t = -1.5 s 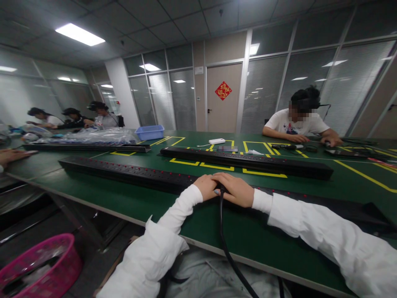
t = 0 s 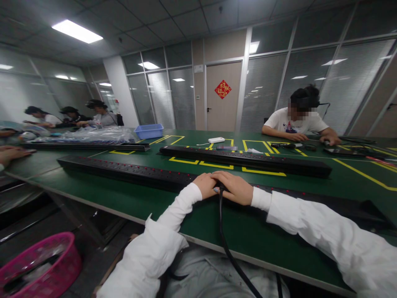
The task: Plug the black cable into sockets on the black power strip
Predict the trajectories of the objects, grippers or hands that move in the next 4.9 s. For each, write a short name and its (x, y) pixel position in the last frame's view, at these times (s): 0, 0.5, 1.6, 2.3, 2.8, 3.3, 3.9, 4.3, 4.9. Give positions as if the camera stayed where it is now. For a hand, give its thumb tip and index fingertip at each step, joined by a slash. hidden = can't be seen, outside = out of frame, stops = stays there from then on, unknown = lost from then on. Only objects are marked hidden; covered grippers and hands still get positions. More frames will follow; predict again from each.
right hand: (218, 191)/(211, 178) (218, 190)/(211, 178) (218, 191)/(211, 178) (218, 190)/(211, 178) (218, 190)/(211, 178) (218, 190)/(211, 178) (218, 190)/(211, 178) (218, 190)/(211, 178) (219, 185)/(215, 169)

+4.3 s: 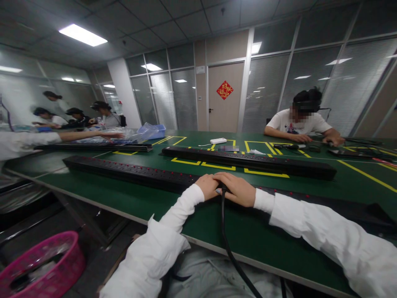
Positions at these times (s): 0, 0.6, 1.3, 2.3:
black power cable with plug: (223, 233) (225, 231) (221, 235) (239, 226)
left hand: (223, 190)/(217, 185) (223, 189)/(220, 182) (222, 190)/(219, 184) (229, 192)/(225, 182)
right hand: (220, 192)/(213, 179) (221, 186)/(217, 171) (220, 194)/(213, 181) (229, 176)/(224, 172)

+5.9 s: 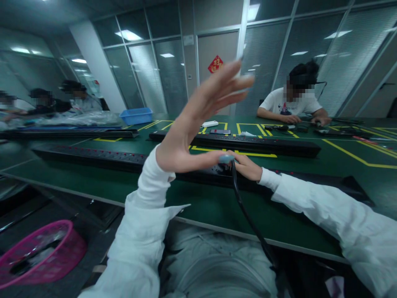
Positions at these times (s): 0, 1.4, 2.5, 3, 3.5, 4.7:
black power cable with plug: (243, 210) (228, 217) stops
left hand: (216, 152)/(224, 110) (229, 179)/(228, 159) (228, 178)/(225, 161) stops
right hand: (226, 159)/(221, 158) (227, 171)/(219, 163) (227, 173)/(220, 165) stops

